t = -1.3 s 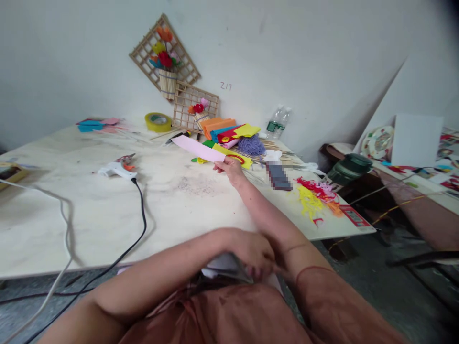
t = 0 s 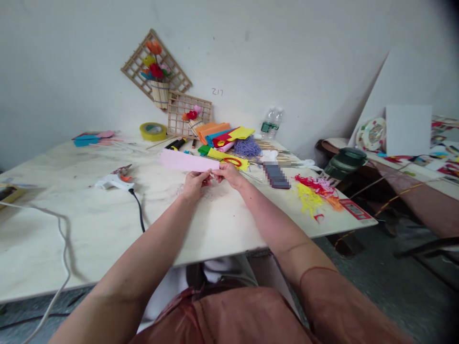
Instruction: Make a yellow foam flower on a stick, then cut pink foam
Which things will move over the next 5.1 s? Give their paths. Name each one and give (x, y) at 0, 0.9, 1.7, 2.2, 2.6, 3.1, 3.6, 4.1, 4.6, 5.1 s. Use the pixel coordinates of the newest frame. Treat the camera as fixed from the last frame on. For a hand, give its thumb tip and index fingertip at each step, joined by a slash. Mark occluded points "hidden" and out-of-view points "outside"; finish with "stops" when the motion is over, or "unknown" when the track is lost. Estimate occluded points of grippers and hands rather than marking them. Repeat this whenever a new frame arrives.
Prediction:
pink foam strip: (189, 162) (187, 165) (179, 167) (181, 166) (180, 167) (179, 167) (180, 167) (175, 169) stops
scissors with red and yellow handles: (232, 163) (232, 163) (232, 163) (232, 163) (232, 163) (232, 163) (232, 163) (232, 163) (248, 158) (269, 173)
left hand: (212, 170)/(211, 175) (211, 170)/(209, 171) (207, 168)/(205, 168) (208, 169)/(206, 171) (207, 168)/(206, 170) (206, 168)/(206, 169) (206, 168)/(205, 170) (202, 166)/(202, 168) stops
right hand: (212, 172)/(215, 175) (213, 169)/(217, 173) (237, 159)/(238, 162) (224, 171)/(228, 169) unknown

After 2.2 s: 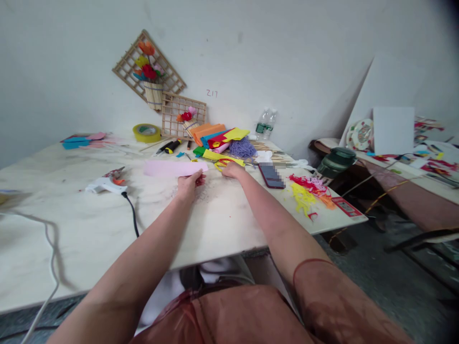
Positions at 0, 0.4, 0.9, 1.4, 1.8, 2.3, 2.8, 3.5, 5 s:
pink foam strip: (176, 168) (175, 169) (173, 169) (174, 169) (170, 171) (167, 172) (168, 171) (167, 172) (177, 167)
scissors with red and yellow handles: (229, 162) (229, 162) (229, 162) (229, 162) (229, 162) (243, 159) (263, 174) (232, 164) (219, 166)
left hand: (203, 171)/(202, 173) (203, 170)/(201, 171) (201, 170)/(201, 171) (201, 170)/(200, 171) (197, 168)/(197, 169) (194, 167)/(195, 167) (195, 167)/(196, 167) (190, 168)/(192, 165) (204, 171)/(202, 169)

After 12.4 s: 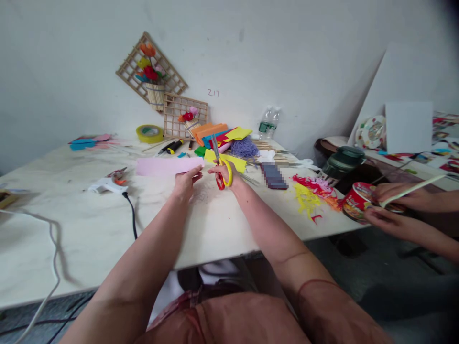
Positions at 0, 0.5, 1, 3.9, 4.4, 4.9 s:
pink foam strip: (169, 166) (179, 165) (179, 167) (155, 171) stops
scissors with red and yellow handles: (220, 166) (218, 165) hidden hidden hidden (206, 175)
left hand: (201, 167)/(199, 165) (207, 171)/(204, 168) (206, 172)/(204, 167) (187, 160)/(184, 158) stops

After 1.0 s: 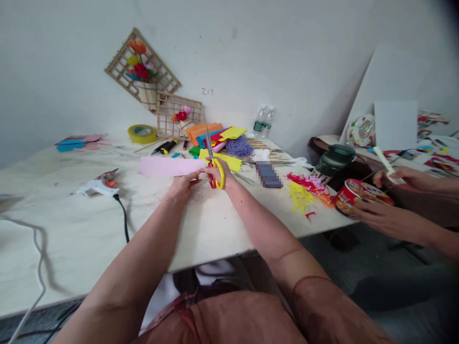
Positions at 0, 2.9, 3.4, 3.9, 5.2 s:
pink foam strip: (172, 167) (147, 172) stops
left hand: (201, 172)/(199, 167) (181, 160)/(177, 158) stops

